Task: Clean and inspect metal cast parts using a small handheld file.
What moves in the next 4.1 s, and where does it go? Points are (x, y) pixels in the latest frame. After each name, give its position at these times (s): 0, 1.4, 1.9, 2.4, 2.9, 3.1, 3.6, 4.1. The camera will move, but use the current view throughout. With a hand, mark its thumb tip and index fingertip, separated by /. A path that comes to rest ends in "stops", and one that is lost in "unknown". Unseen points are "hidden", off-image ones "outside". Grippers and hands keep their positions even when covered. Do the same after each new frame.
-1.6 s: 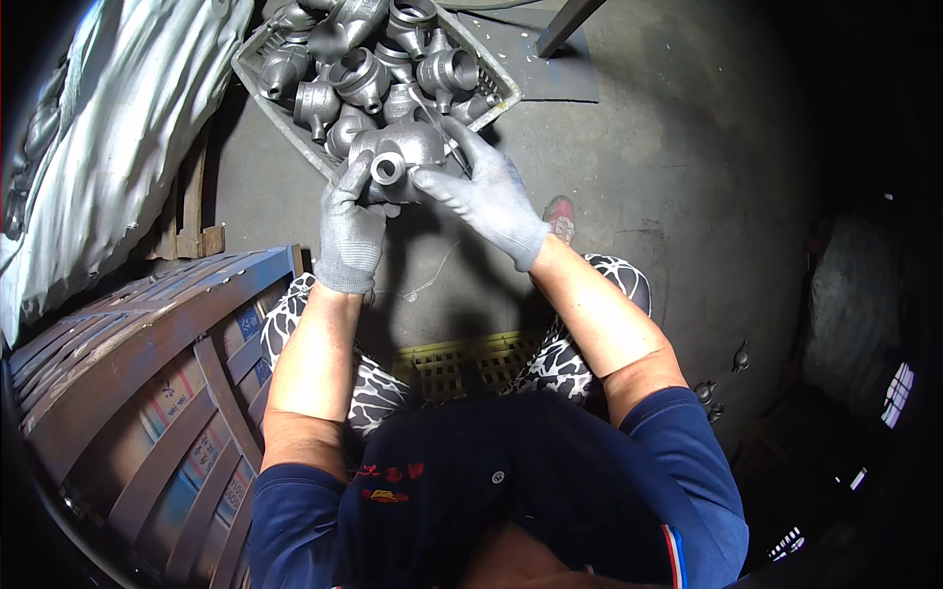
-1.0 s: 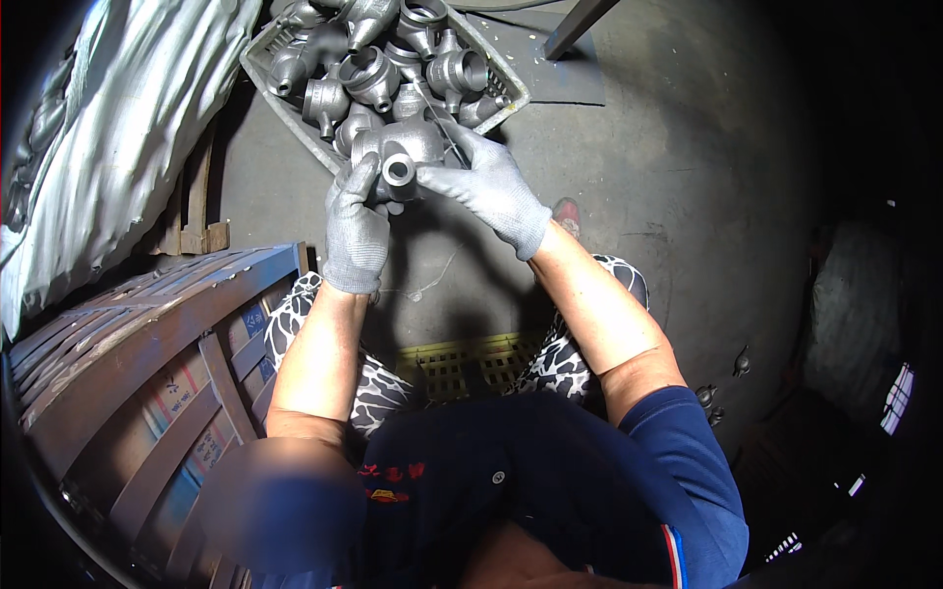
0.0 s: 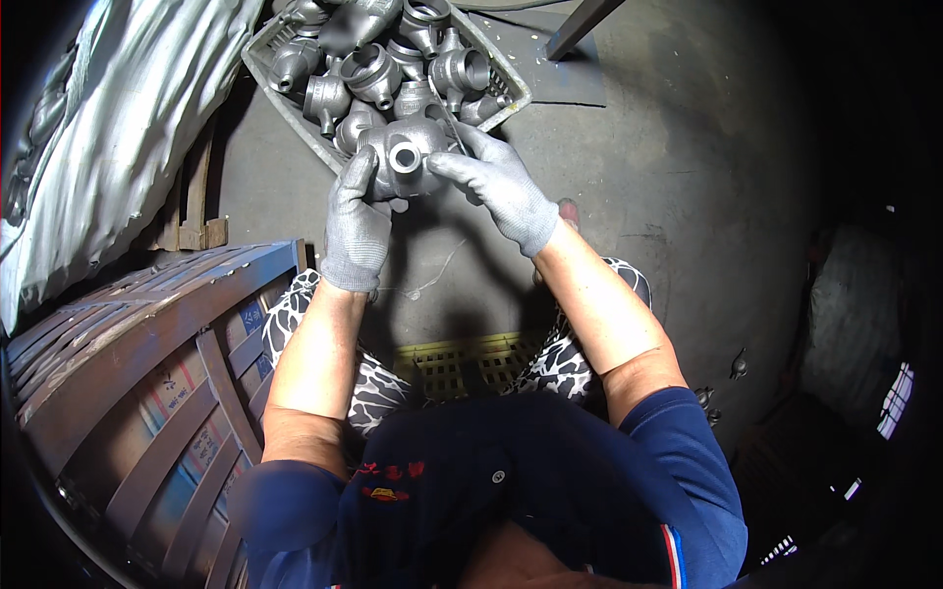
silver cast metal valve body: (404, 156) (447, 169) (432, 171) (162, 315) (90, 521) hidden hidden hidden
small flat metal hand file: (454, 130) (517, 95) hidden hidden hidden (463, 123) (474, 129) (484, 112)
left hand: (363, 156)/(384, 141) (424, 193)/(434, 181) (411, 177)/(425, 155) (154, 521)/(116, 492) unknown
right hand: (431, 159)/(437, 128) (485, 136)/(478, 103) (465, 167)/(445, 121) (484, 146)/(464, 122) (446, 155)/(426, 128) (465, 146)/(448, 123) (480, 160)/(458, 140) (490, 151)/(469, 135)

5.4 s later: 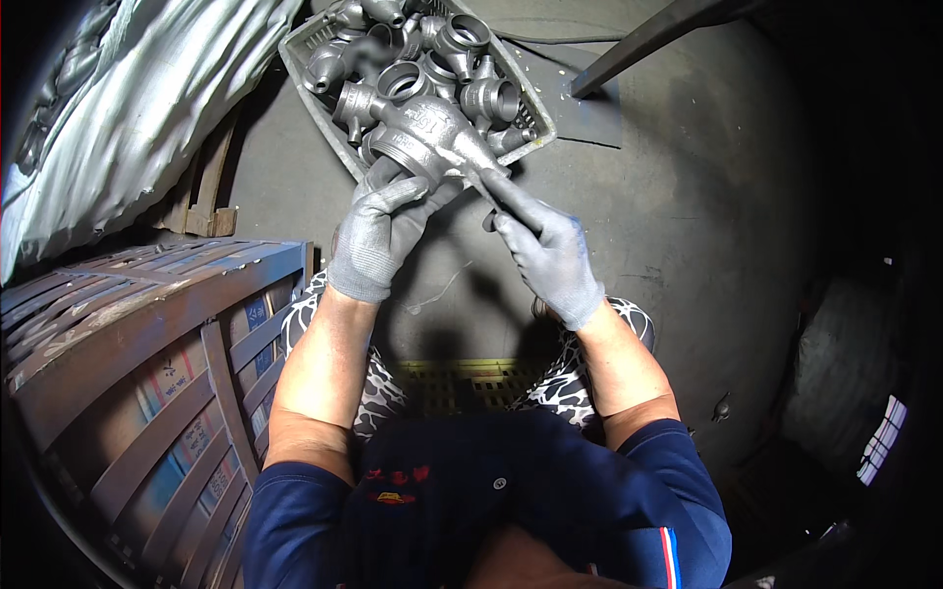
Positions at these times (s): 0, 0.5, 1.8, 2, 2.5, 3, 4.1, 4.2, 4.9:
silver cast metal valve body: (429, 140) (428, 143) (429, 148) (432, 148) (444, 170) (456, 176) (475, 214) (476, 217) (505, 167)
small flat metal hand file: (479, 186) (455, 182) (460, 188) (460, 189) (509, 149) (545, 137) (528, 129) (529, 129) (604, 134)
left hand: (417, 182)/(426, 137) (420, 183)/(429, 143) (423, 190)/(431, 153) (424, 187)/(431, 156) (425, 180)/(422, 163) (445, 196)/(442, 169) (451, 202)/(454, 205) (454, 201)/(456, 205) (441, 191)/(449, 180)
right hand: (503, 220)/(495, 175) (489, 219)/(470, 183) (498, 222)/(475, 185) (496, 224)/(473, 189) (523, 193)/(505, 168) (533, 169)/(518, 155) (524, 152)/(502, 154) (520, 156)/(498, 157) (572, 140)/(555, 137)

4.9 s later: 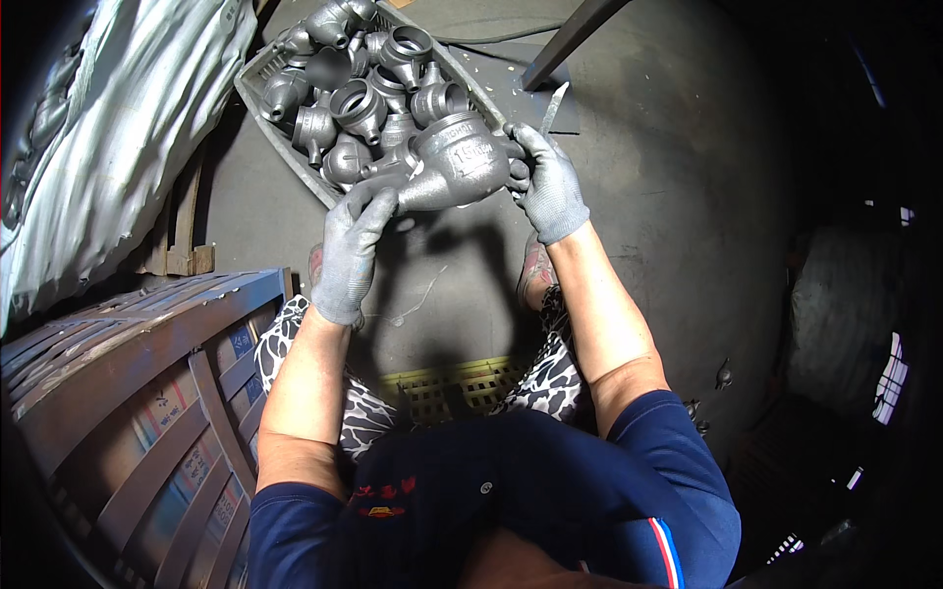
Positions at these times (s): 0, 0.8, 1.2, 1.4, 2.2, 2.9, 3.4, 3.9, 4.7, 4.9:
silver cast metal valve body: (455, 163) (425, 177) (428, 172) (431, 173) (412, 222) (416, 174) (377, 181) (377, 183) (370, 183) (367, 185)
small flat metal hand file: (550, 116) (507, 113) (515, 112) (516, 115) (484, 123) (455, 131) (430, 163) (419, 190) (419, 195) (413, 200)
left hand: (395, 195)/(404, 184) (348, 177)/(365, 169) (342, 170)/(370, 172) (359, 173)/(375, 164) (378, 183)/(381, 172) (378, 174)/(404, 165) (357, 188)/(360, 157) (335, 173)/(365, 160) (334, 182)/(366, 169) (335, 183)/(364, 171)
right hand: (518, 128)/(502, 128) (487, 137)/(472, 138) (490, 142)/(478, 141) (495, 145)/(479, 139) (445, 173)/(423, 182) (460, 145)/(427, 154) (455, 197)/(440, 165) (458, 217)/(431, 186) (457, 225)/(427, 191) (456, 224)/(427, 195)

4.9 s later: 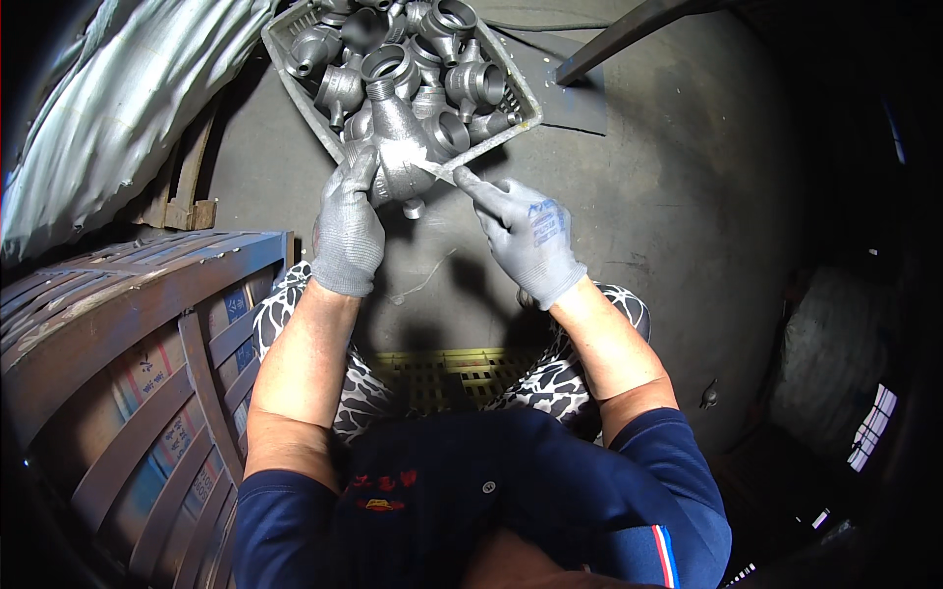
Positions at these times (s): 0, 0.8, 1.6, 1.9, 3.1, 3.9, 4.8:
silver cast metal valve body: (401, 152) (408, 147) (414, 164) (422, 158) (453, 155) (466, 157) (469, 171)
small flat metal hand file: (448, 175) (458, 180) (471, 171) (475, 148) hidden hidden hidden
left hand: (366, 143)/(399, 136) (376, 139)/(400, 123) (383, 148)/(416, 140) (389, 146)/(419, 141) (419, 152)/(450, 155) (432, 148)/(457, 137) (455, 159)/(477, 155)
right hand: (490, 208)/(464, 173) (505, 203)/(475, 172) (495, 201)/(478, 171) (487, 183)/(474, 149) (477, 204)/(463, 154) (481, 181)/(502, 133) (487, 166)/(483, 148)

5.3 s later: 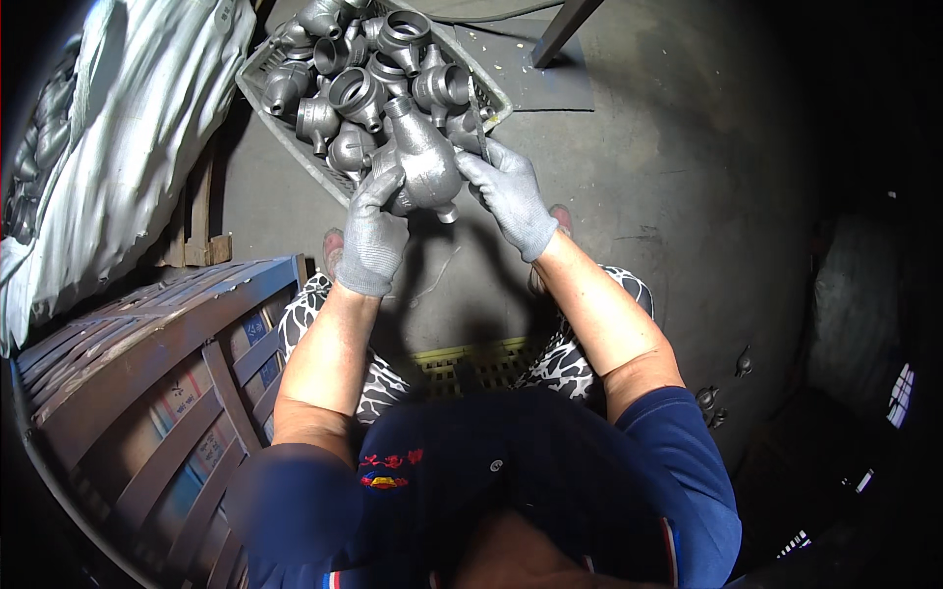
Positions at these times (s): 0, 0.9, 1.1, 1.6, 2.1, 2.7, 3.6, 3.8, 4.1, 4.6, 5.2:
silver cast metal valve body: (423, 162) (425, 167) (429, 166) (432, 181) (435, 170) (419, 171) (402, 202) (401, 202) (404, 203) (407, 205) (419, 208)
small flat metal hand file: (479, 128) (478, 128) (491, 116) (500, 134) (527, 103) (481, 140) (434, 200) (434, 203) (446, 202) (453, 187) (439, 171)
left hand: (416, 210)/(409, 155) (407, 197)/(419, 155) (424, 208)/(435, 164) (430, 213)/(442, 180) (425, 207)/(432, 181) (406, 195)/(415, 176) (376, 216)/(387, 207) (377, 216)/(389, 203) (386, 216)/(392, 210) (391, 214)/(396, 207) (407, 227)/(417, 211)
right hand: (455, 152)/(449, 138) (459, 156)/(453, 145) (472, 158)/(463, 140) (476, 182)/(454, 169) (506, 133)/(489, 128) (453, 190)/(455, 147) (480, 214)/(454, 194) (483, 218)/(455, 197) (491, 212)/(467, 195) (482, 212)/(467, 184) (434, 214)/(435, 169)

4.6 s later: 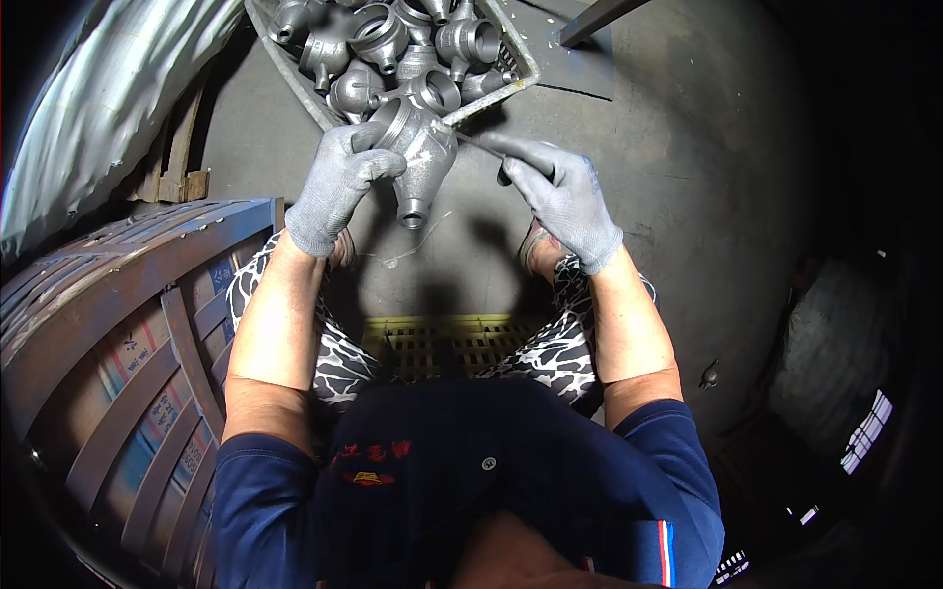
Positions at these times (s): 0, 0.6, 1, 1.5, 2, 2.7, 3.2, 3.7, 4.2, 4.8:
silver cast metal valve body: (418, 153) (431, 159) (433, 161) (439, 159) (438, 150) (444, 131) (439, 141) (423, 190) hidden hidden
small flat metal hand file: (474, 143) (460, 123) (456, 121) (479, 114) (470, 130) (512, 103) (520, 113) (494, 109) (474, 106) (476, 113)
left hand: (398, 161)/(404, 154) (415, 178)/(429, 162) (415, 179)/(429, 164) (418, 176)/(433, 158) (417, 158)/(437, 139) (433, 186)/(450, 147) (429, 185)/(442, 148) (436, 197)/(436, 174) unknown
right hand: (503, 175)/(491, 143) (448, 168)/(455, 122) (452, 179)/(455, 117) (459, 152)/(463, 106) (473, 157)/(452, 127) (472, 149)/(480, 85) (484, 162)/(481, 84) (509, 118)/(490, 89) (464, 123)/(444, 105) (446, 138)/(429, 105)

